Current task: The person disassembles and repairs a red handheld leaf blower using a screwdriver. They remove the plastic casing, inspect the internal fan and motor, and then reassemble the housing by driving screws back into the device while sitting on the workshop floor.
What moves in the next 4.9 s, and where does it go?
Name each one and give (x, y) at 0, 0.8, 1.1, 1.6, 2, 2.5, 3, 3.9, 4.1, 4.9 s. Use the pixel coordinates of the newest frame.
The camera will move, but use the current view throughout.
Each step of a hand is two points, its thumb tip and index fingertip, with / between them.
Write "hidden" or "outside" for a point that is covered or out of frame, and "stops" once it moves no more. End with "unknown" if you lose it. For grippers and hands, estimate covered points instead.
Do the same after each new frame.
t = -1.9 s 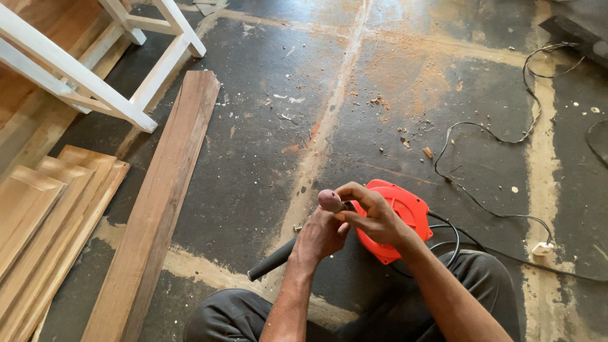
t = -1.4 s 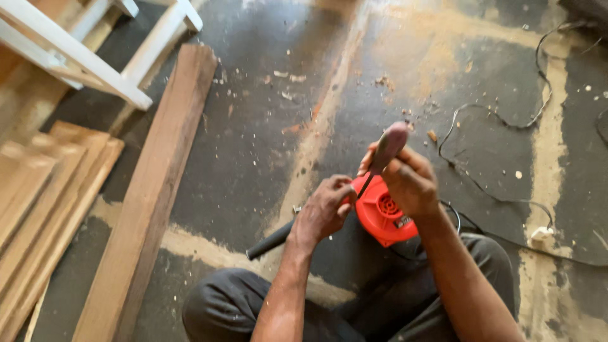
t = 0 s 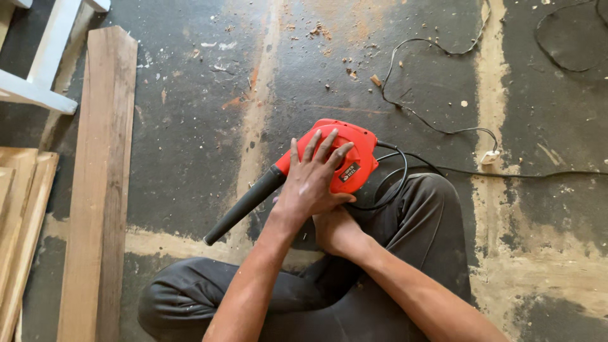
red blower motor body with fan and handle: (353, 141) (347, 136) (344, 135) (348, 137) (349, 135) (355, 134) (367, 136) (381, 140) (378, 142) (360, 138)
red blower cover with black nozzle: (333, 157) (327, 151) (324, 148) (327, 149) (328, 148) (333, 148) (350, 146) (350, 137) (352, 139) (353, 141)
purple and grey screwdriver: (276, 200) (271, 212) (269, 217) stops
left hand: (350, 200)/(347, 141) (344, 193)/(345, 147) (343, 193)/(340, 144) (342, 194)/(337, 143) (343, 193)/(333, 149) (346, 194)/(331, 152) (345, 194)/(328, 156) (339, 176)/(309, 142) (340, 177)/(309, 143) (341, 184)/(311, 148)
right hand: (319, 226)/(312, 208) (374, 163)/(367, 157) (371, 164)/(362, 158) (371, 164)/(360, 158) (371, 165)/(361, 158) (371, 167)/(363, 158) (376, 166)/(368, 158) (373, 158)/(370, 142) (369, 161)/(364, 145) (330, 162)/(329, 125)

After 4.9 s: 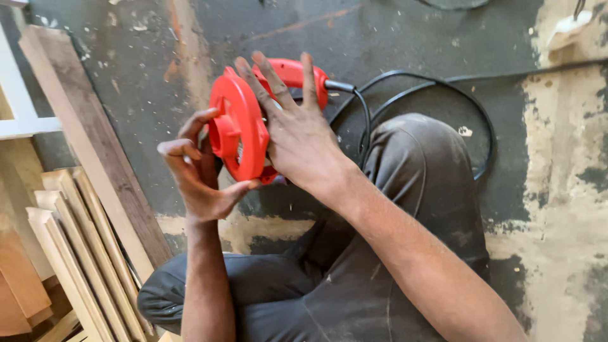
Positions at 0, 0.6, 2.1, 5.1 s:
red blower motor body with fan and handle: (280, 90) (294, 93) (271, 105) (257, 169)
left hand: (256, 186)/(199, 152) (257, 187)/(203, 146) (246, 188)/(192, 152) (227, 150)/(204, 133)
right hand: (259, 138)/(230, 92) (252, 145)/(247, 98) (253, 133)/(260, 124) (243, 118)/(238, 93)

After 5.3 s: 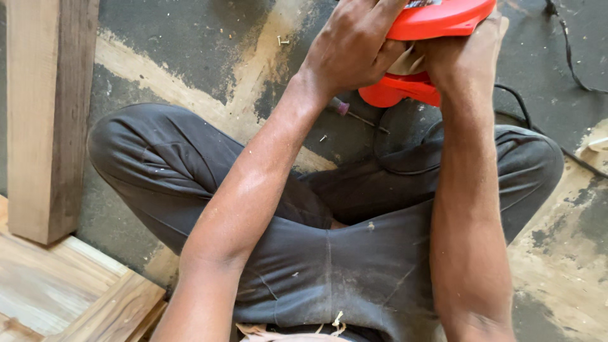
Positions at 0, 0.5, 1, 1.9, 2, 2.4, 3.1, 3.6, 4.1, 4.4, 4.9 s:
red blower motor body with fan and handle: (407, 84) (403, 83) (408, 84) (430, 74) (430, 74) (430, 74) (423, 78) (409, 79) (400, 84) (410, 83) (412, 60)
red blower cover with black nozzle: (437, 17) (436, 8) (439, 11) (436, 19) (437, 21) (429, 11) (428, 33) (428, 34) (432, 33) (432, 31) outside
small wood splinter: hidden hidden hidden outside outside (567, 54) hidden hidden hidden hidden hidden
left hand: (389, 37)/outside (391, 36)/outside (402, 37)/outside (392, 35)/outside (390, 37)/outside (390, 33)/outside (385, 39)/(391, 17) (386, 42)/(397, 10) (388, 41)/(402, 4) (389, 41)/(402, 1) (409, 32)/outside
right hand: (428, 16)/(441, 9) (436, 16)/(433, 5) (443, 24)/(449, 10) outside outside (578, 67)/(582, 57) (448, 58)/(449, 43) (437, 59)/(430, 49) (431, 59)/(424, 59) (442, 55)/(440, 48) (428, 79)/(427, 57)

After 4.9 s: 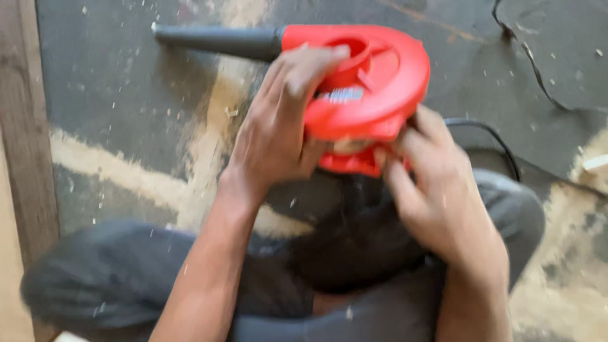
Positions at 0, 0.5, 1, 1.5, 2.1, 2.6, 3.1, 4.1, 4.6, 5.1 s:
red blower motor body with fan and handle: (356, 157) (438, 95) (424, 90) (427, 93) (434, 86) (412, 168) (379, 187) (401, 86) (383, 75) (395, 74)
red blower cover with black nozzle: (361, 81) (397, 53) (388, 42) (394, 52) (371, 84) (379, 95) (367, 90) (360, 70) (367, 61) (385, 57)
left hand: (344, 126)/(329, 61) (329, 133)/(333, 112) (327, 112)/(334, 74) (321, 133)/(329, 110) (337, 135)/(354, 70) (360, 191)/(397, 88) (347, 163)/(391, 109) (315, 80)/(321, 83) (329, 89)/(338, 97) (350, 94)/(347, 109)
right hand: (389, 158)/(380, 133) (373, 170)/(365, 152) (362, 154)/(357, 136) (365, 153)/(363, 137) (403, 181)/(405, 165) (506, 100)/(477, 94) (419, 96)/(397, 99) (393, 107)/(394, 67) (419, 69)/(409, 55) (446, 80)/(410, 67)

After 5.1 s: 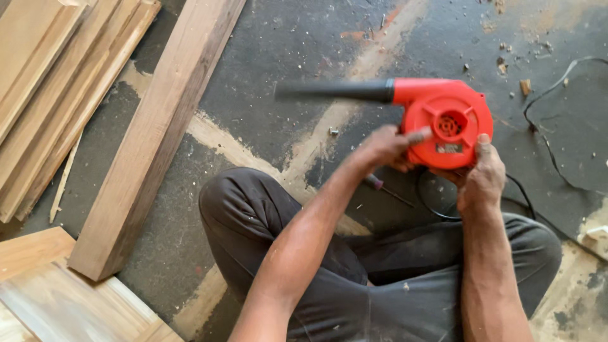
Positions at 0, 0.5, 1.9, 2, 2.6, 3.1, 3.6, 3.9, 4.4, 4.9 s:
red blower motor body with fan and handle: (456, 128) (449, 125) (455, 120) (455, 120) (455, 120) (455, 120) (455, 120) (455, 120) (455, 120) (444, 119)
red blower cover with black nozzle: (447, 123) (436, 110) (444, 107) (444, 107) (444, 107) (444, 107) (444, 107) (444, 107) (444, 107) (442, 102)
purple and grey screwdriver: (380, 185) (380, 185) (557, 150) (545, 149) (531, 145) (506, 132) (458, 75) (451, 81) (452, 93) (402, 91)
small metal screw: (333, 132) (337, 126) (428, 140) (430, 142) (431, 144) (432, 144) (419, 108) (416, 113) (407, 119) (400, 113)
left hand: (427, 131)/(413, 146) (329, 125)/(333, 117) (418, 144)/(416, 132) (420, 145)/(419, 134) (423, 150)/(423, 141) (427, 145)/(428, 136) (413, 114)/(414, 104) (411, 120)/(411, 109) (408, 120)/(413, 111) (412, 122)/(402, 113)
right hand: (486, 135)/(464, 128) (469, 152)/(444, 153) (582, 153)/outside (563, 153)/(593, 138) (532, 146)/(583, 125) (500, 135)/(551, 98) (450, 85)/(474, 39) (447, 94)/(464, 45) (449, 97)/(462, 60) (411, 93)/(408, 66)

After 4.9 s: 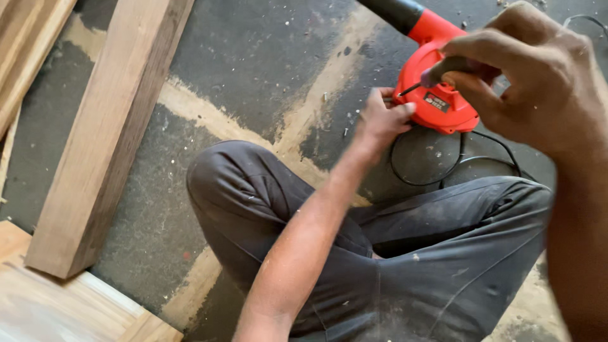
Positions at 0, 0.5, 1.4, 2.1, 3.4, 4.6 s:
purple and grey screwdriver: (445, 72) (428, 75) (428, 72) (429, 78) (431, 84) (458, 92)
small metal screw: (398, 96) (376, 98) (379, 95) (379, 97) (387, 97) (406, 102)
left hand: (408, 106)/(394, 95) (422, 108)/(402, 101) (425, 104)/(403, 98) (423, 107)/(402, 100) (430, 109)/(408, 104) (429, 109)/(407, 104)
right hand: (455, 75)/(460, 44) (459, 74)/(438, 46) (429, 89)/(435, 58) (435, 91)/(457, 70) (440, 91)/(440, 72) (476, 97)/(459, 81)

